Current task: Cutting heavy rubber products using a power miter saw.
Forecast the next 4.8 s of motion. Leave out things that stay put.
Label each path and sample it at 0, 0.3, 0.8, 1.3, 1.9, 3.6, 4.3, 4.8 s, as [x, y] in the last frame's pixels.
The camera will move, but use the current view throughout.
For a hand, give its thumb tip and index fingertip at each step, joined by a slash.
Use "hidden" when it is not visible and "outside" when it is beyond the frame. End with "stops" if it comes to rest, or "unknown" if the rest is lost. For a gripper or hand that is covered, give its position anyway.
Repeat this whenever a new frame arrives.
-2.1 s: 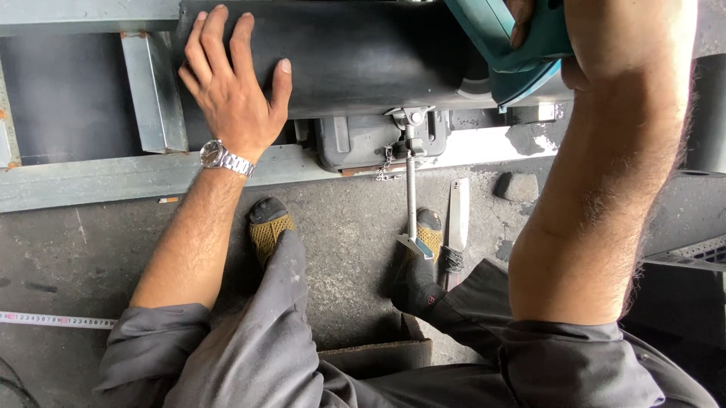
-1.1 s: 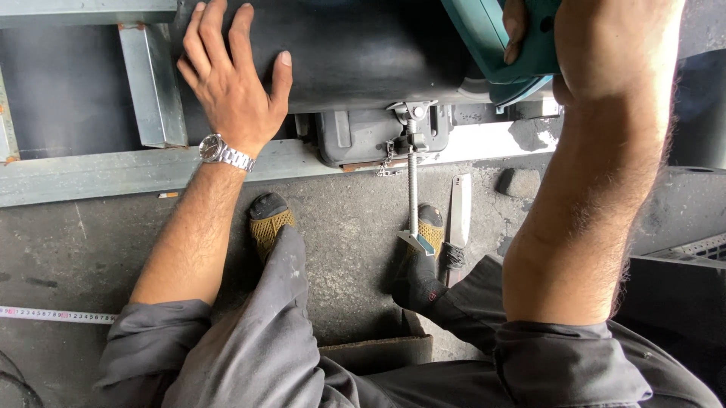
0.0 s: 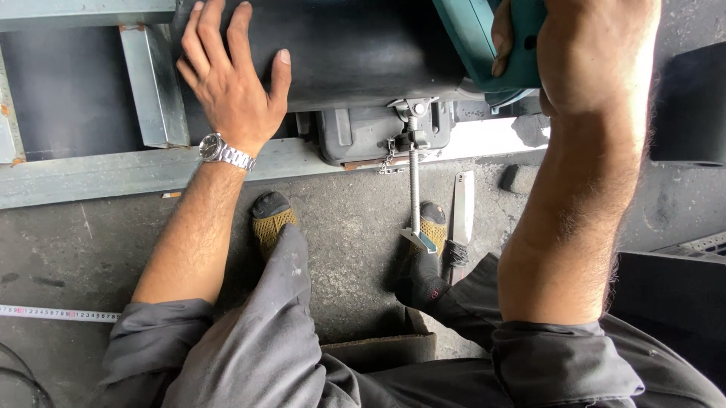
black rubber cylinder: [380, 51] [381, 51] [379, 52] [382, 52] [376, 55] [408, 61] [419, 53] [441, 57]
teal power miter saw: [495, 45] [491, 47] [486, 54] [479, 58] [473, 63] hidden outside outside
metal vise screw with handle: [414, 182] [414, 182] [414, 182] [414, 182] [414, 182] [414, 182] [414, 182] [415, 197]
left hand: [277, 59]/[243, 14] [278, 59]/[244, 13] [279, 60]/[245, 14] [279, 59]/[245, 12] [278, 61]/[243, 12] [290, 72]/[247, 24] [295, 66]/[251, 15] [300, 72]/[257, 20]
right hand: outside/[510, 9] outside/[502, 5] outside/[499, 7] [527, 4]/[489, 15] [515, 8]/[489, 27] unknown

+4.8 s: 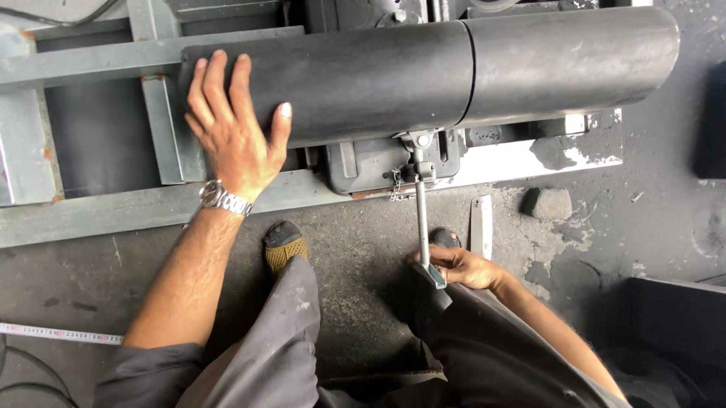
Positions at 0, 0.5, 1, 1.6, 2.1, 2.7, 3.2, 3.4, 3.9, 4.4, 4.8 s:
black rubber cylinder: [431, 77] [432, 77] [431, 74] [424, 86] [418, 83] [418, 83] [415, 87] [419, 87] [420, 88] [420, 90] [411, 84]
right hand: [434, 277]/[414, 258] [411, 269]/[445, 269] [417, 247]/[429, 262] [376, 281]/[367, 267] [439, 251]/[448, 223] [431, 262]/[453, 274] [407, 295]/[388, 283] [420, 255]/[426, 250] [431, 185]/[413, 197] [417, 214]/[419, 227] [417, 213]/[422, 228]

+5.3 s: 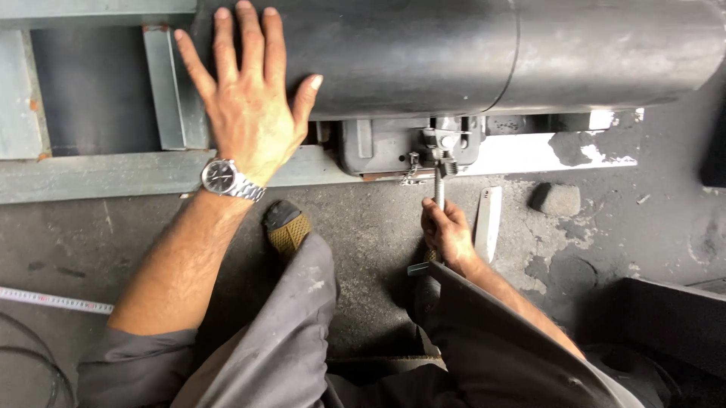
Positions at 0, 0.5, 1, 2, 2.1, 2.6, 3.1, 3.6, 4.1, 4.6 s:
black rubber cylinder: [456, 54] [470, 57] [466, 54] [460, 52] [462, 59] [452, 59] stops
left hand: [314, 74]/[263, 15] [323, 73]/[263, 12] [282, 22]/outside [248, 15]/[248, 33] [246, 18]/[245, 29] [232, 23]/[211, 39] [227, 22]/[221, 17] [222, 24]/[213, 18] [218, 27]/[208, 25] [217, 29]/[210, 23]
right hand: [428, 200]/[431, 218] [422, 206]/[425, 220] [421, 205]/[422, 217] [419, 202]/[421, 214] [419, 201]/[421, 214] [416, 203]/[420, 216] stops

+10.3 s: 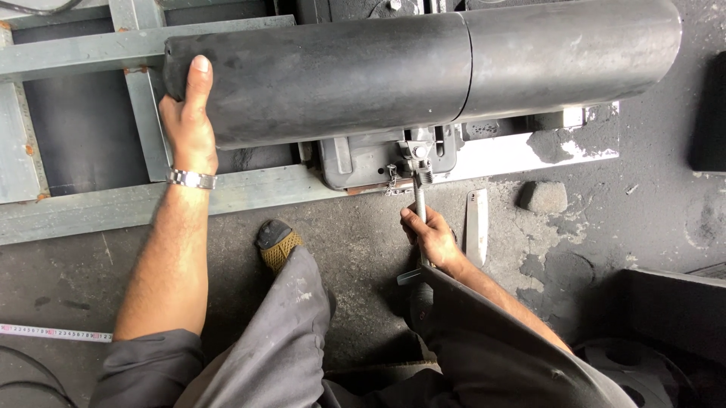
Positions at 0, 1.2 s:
left hand: [204, 67]/[207, 57] [364, 126]/[352, 20]

